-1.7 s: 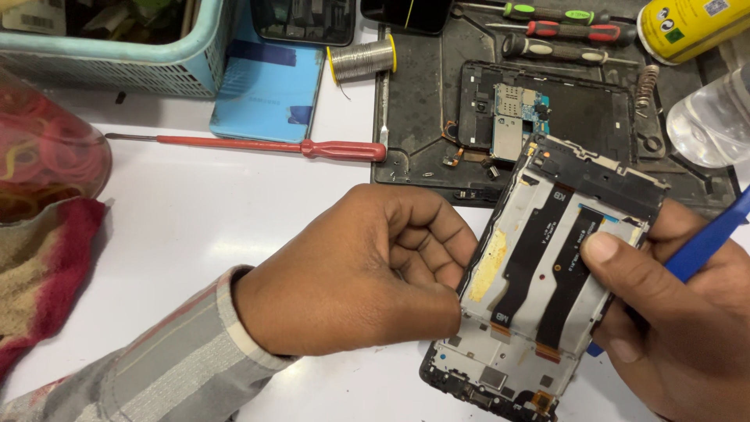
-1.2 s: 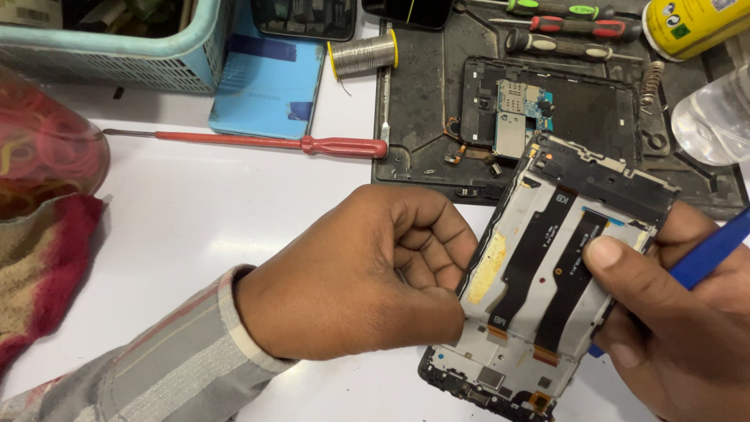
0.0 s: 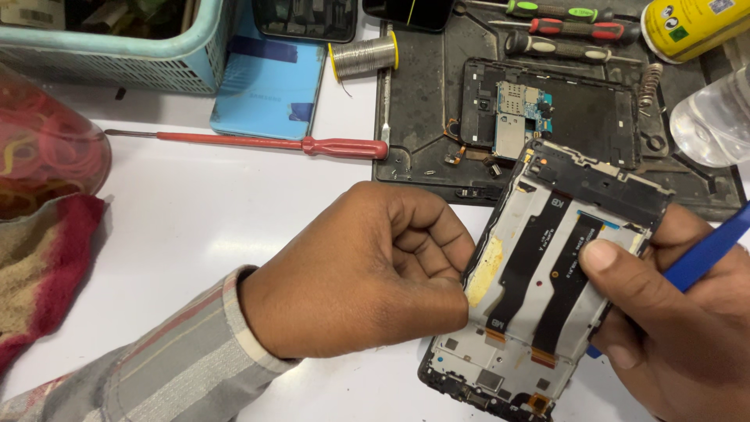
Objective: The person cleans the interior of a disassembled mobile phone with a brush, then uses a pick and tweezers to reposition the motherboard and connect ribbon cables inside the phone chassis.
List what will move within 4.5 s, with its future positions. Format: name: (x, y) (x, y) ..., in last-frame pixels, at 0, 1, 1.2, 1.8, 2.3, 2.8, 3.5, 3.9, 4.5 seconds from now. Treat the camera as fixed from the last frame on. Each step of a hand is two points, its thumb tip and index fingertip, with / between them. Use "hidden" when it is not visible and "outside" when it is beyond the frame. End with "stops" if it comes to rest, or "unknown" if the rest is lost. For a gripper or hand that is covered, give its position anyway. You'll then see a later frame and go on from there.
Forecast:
open phone chassis with ribbon cables: (541, 287) (536, 289) (537, 290) (535, 292) (528, 295) (528, 305) (528, 313) (526, 319) (528, 324)
blue toothbrush: (711, 247) (709, 243) (708, 245) (707, 245) (696, 244) (687, 241) (679, 239) stops
left hand: (469, 311)/(468, 288) (459, 316)/(464, 296) (463, 318)/(464, 295) (470, 308)/(461, 294) (458, 292)/(467, 285) (463, 296)/(468, 289) (459, 293)/(465, 285) (456, 298)/(458, 290) (462, 289)/(458, 283)
right hand: (599, 253)/(573, 228) (591, 254)/(572, 228) (593, 256)/(569, 228) (590, 256)/(568, 230) (584, 265)/(573, 239) (579, 271)/(573, 246) (575, 274)/(567, 243) (574, 280)/(569, 250) (578, 287)/(576, 261)

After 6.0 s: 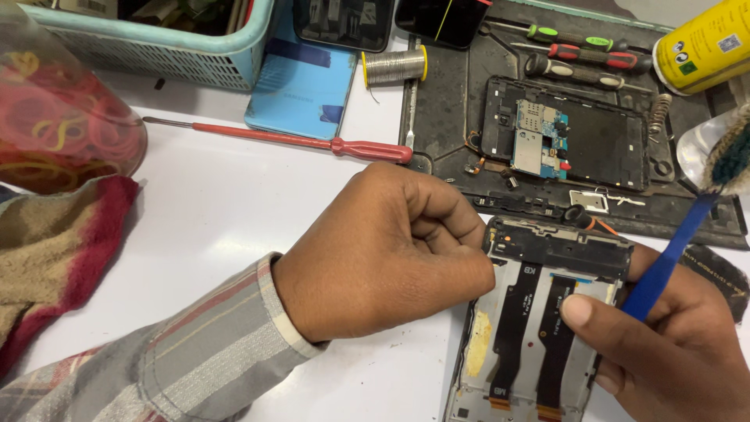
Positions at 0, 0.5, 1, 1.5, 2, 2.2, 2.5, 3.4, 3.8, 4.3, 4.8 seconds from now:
open phone chassis with ribbon cables: (533, 342) (531, 343) (529, 344) (525, 351) (509, 325) (409, 314) (360, 355) (388, 362) (406, 361) stops
blue toothbrush: (671, 253) (668, 255) (663, 253) (655, 256) (647, 248) (665, 204) (558, 246) (504, 291) stops
purple precision screwdriver: hidden hidden hidden hidden hidden (600, 291) (600, 291) (600, 291) (595, 282) (635, 226) (627, 277)
left hand: (482, 279)/(471, 280) (480, 284)/(470, 280) (489, 268)/(476, 266) (488, 274)/(465, 273) (491, 269)/(478, 267) (441, 248)/(438, 271) (427, 303)/(420, 309) (434, 295)/(416, 276) (442, 314)/(432, 278) (437, 328)/(434, 287) (438, 329)/(429, 303)
right hand: (573, 308)/(569, 274) (570, 310)/(587, 296) (573, 315)/(602, 315) (569, 316)/(610, 319) (554, 293)/(565, 287) (635, 252)/(603, 228) (559, 271)/(548, 251) (638, 235)/(633, 222) (594, 293)/(604, 283) (599, 255)/(598, 219) (578, 299)/(583, 261)

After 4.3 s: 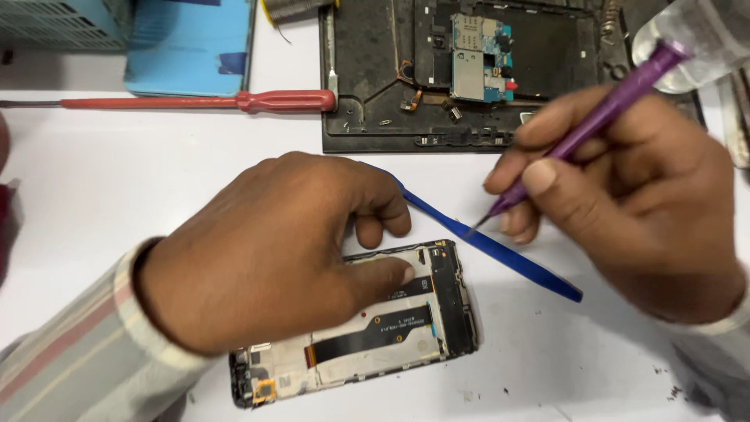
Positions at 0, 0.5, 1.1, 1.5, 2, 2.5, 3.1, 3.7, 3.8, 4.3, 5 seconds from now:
purple precision screwdriver: (579, 136) (571, 193) (556, 165) (554, 161) (566, 181) (525, 158) (560, 175) (534, 160) (530, 154) (551, 158) (535, 160)
left hand: (394, 282)/(388, 240) (397, 282)/(385, 258) (398, 276)/(387, 256) (396, 281)/(384, 261) (395, 278)/(385, 255) (408, 280)/(387, 260) (402, 280)/(385, 256) (410, 280)/(386, 262) (410, 280)/(386, 259) (407, 275)/(381, 261) (409, 276)/(383, 255)
right hand: (552, 176)/(548, 137) (531, 226)/(533, 185) (521, 206)/(518, 186) (525, 193)/(518, 173) (504, 223)/(507, 204) (510, 186)/(501, 177) (507, 227)/(509, 193) (497, 205)/(499, 183) (499, 195)/(497, 178) (522, 192)/(511, 177) (506, 192)/(501, 181)

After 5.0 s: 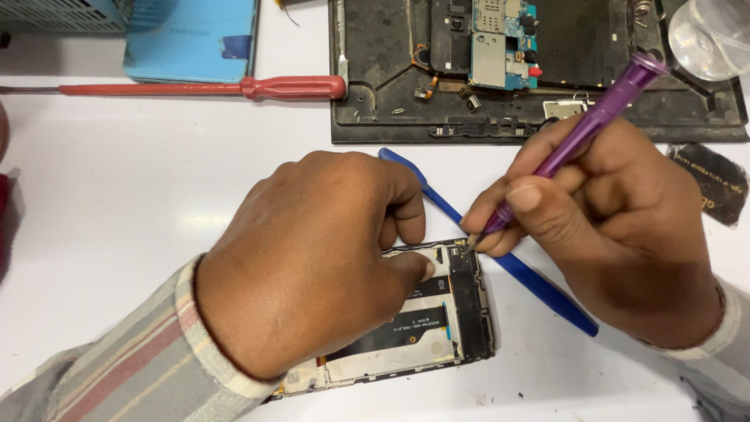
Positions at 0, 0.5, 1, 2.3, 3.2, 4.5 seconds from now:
open phone chassis with ribbon cables: (376, 321) (376, 321) (376, 321) (376, 321) (377, 306) (435, 304)
purple precision screwdriver: (565, 152) (582, 155) (611, 172) (617, 137) (537, 321) (555, 200)
left hand: (422, 273)/(394, 252) (418, 275)/(394, 254) (417, 281)/(392, 254) (415, 273)/(397, 249) (392, 138)/(361, 157) (367, 267)/(393, 241)
right hand: (527, 187)/(520, 174) (534, 192)/(524, 179) (542, 213)/(534, 188) (579, 183)/(572, 175) (481, 362)/(544, 296) (549, 210)/(538, 179)

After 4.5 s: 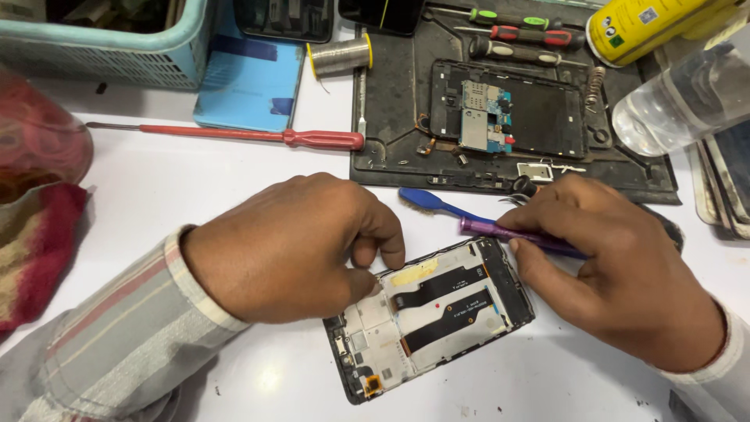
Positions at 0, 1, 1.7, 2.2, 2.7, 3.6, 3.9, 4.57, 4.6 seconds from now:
blue phone motherboard: (486, 117) (487, 110) (480, 180) (452, 224) (457, 215) (451, 239) (449, 170) (469, 182) (466, 180)
left hand: (369, 289)/(392, 270) (392, 235)/(388, 211) (431, 201)/(414, 188) (438, 230)/(426, 231) (434, 210)/(431, 213) (439, 206)/(444, 199) (407, 156)/(404, 153) (399, 133)/(422, 142) (396, 128)/(422, 142)
right hand: (522, 252)/(513, 226) (490, 157)/(490, 60) (477, 243)/(495, 122) (446, 295)/(489, 162) (457, 285)/(512, 142) (467, 302)/(512, 161) (495, 235)/(511, 169) (499, 221)/(521, 209) (497, 223)/(518, 211)

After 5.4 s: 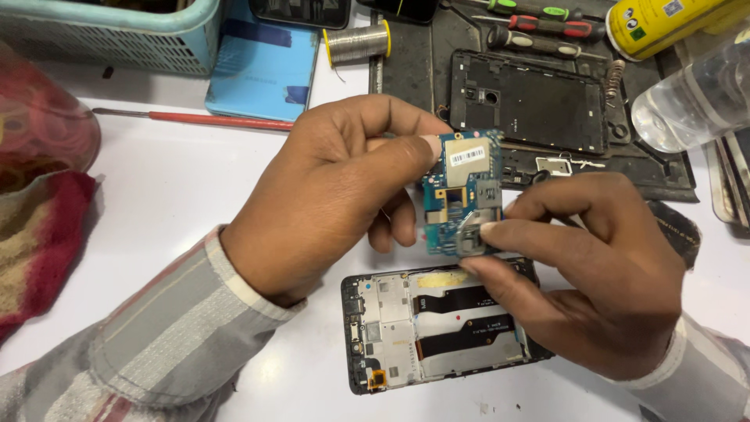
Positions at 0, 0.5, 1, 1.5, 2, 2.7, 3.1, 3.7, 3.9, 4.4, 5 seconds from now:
blue phone motherboard: (463, 195) (460, 224) (465, 234) (434, 252) (359, 305) (367, 307) (357, 322) (365, 327) (367, 328) (375, 327) (374, 327)
left hand: (427, 144)/(443, 152) (440, 173)/(451, 174) (450, 170)/(443, 175) (437, 223)/(429, 210) (355, 283)/(369, 251) (357, 288)/(354, 251) (338, 298)/(346, 272) (347, 309)/(348, 286) (347, 307)/(346, 280) (349, 316)/(336, 272) (344, 394)/(353, 265)
right hand: (474, 267)/(498, 230) (465, 286)/(506, 171) (473, 292)/(524, 168) (469, 314)/(500, 180) (472, 309)/(471, 206) (462, 305)/(459, 221) (457, 308)/(450, 223) (458, 378)/(411, 250) (455, 381)/(409, 258) (453, 379)/(405, 260) (451, 378)/(403, 263)

